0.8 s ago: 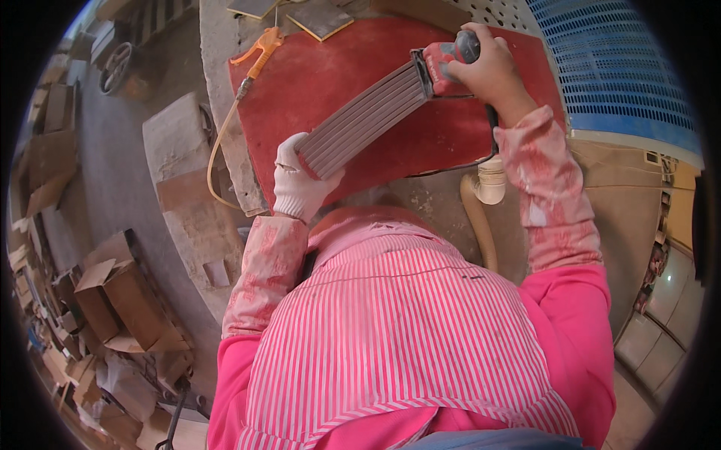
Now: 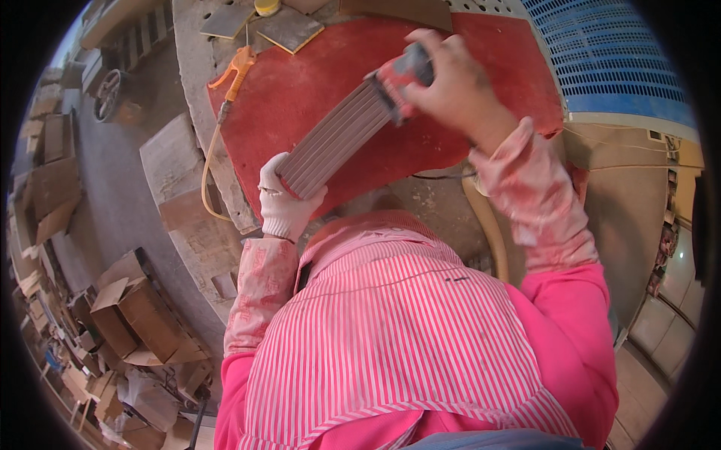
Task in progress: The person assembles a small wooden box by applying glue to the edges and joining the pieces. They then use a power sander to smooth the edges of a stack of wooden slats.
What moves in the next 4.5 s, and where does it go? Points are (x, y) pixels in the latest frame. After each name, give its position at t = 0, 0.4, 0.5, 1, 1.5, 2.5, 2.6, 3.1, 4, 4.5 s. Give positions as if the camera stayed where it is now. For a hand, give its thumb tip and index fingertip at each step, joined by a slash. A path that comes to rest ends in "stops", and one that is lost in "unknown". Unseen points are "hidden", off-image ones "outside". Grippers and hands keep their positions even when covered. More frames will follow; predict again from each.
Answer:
red and black power sander: (402, 79) (354, 105) (393, 67) (298, 128) (393, 46) (465, 73) (475, 73) (487, 93) (340, 157) (320, 160)
stack of gray-brown wooden slats: (337, 137) (323, 146) (334, 136) (375, 97) (345, 131) (353, 111) (356, 106) (355, 118) (325, 150) (314, 154)
left hand: (320, 189)/(283, 157) (317, 188)/(281, 158) (318, 190)/(281, 158) (321, 185)/(286, 159) (322, 187)/(286, 156) (342, 155)/(325, 105) (355, 141)/(340, 92) (333, 174)/(303, 122) (335, 181)/(292, 150) (338, 176)/(294, 144)
right hand: (396, 82)/(410, 41) (356, 113)/(354, 70) (390, 65)/(399, 28) (309, 144)/(294, 94) (400, 49)/(403, 5) (465, 77)/(470, 21) (475, 80)/(482, 26) (500, 105)/(498, 51) (370, 160)/(314, 144) (362, 160)/(298, 142)

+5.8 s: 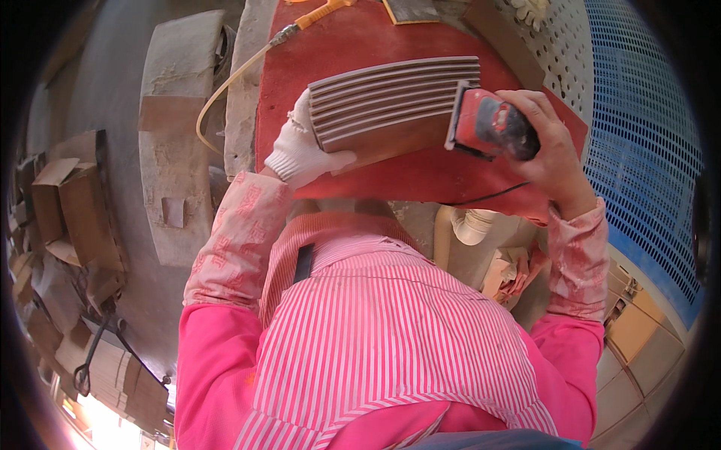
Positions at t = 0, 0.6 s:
red and black power sander: (491, 124) (343, 144)
stack of gray-brown wooden slats: (392, 107) (412, 88)
left hand: (350, 157)/(322, 89) (360, 154)/(348, 91)
right hand: (510, 145)/(500, 93) (369, 161)/(322, 114)

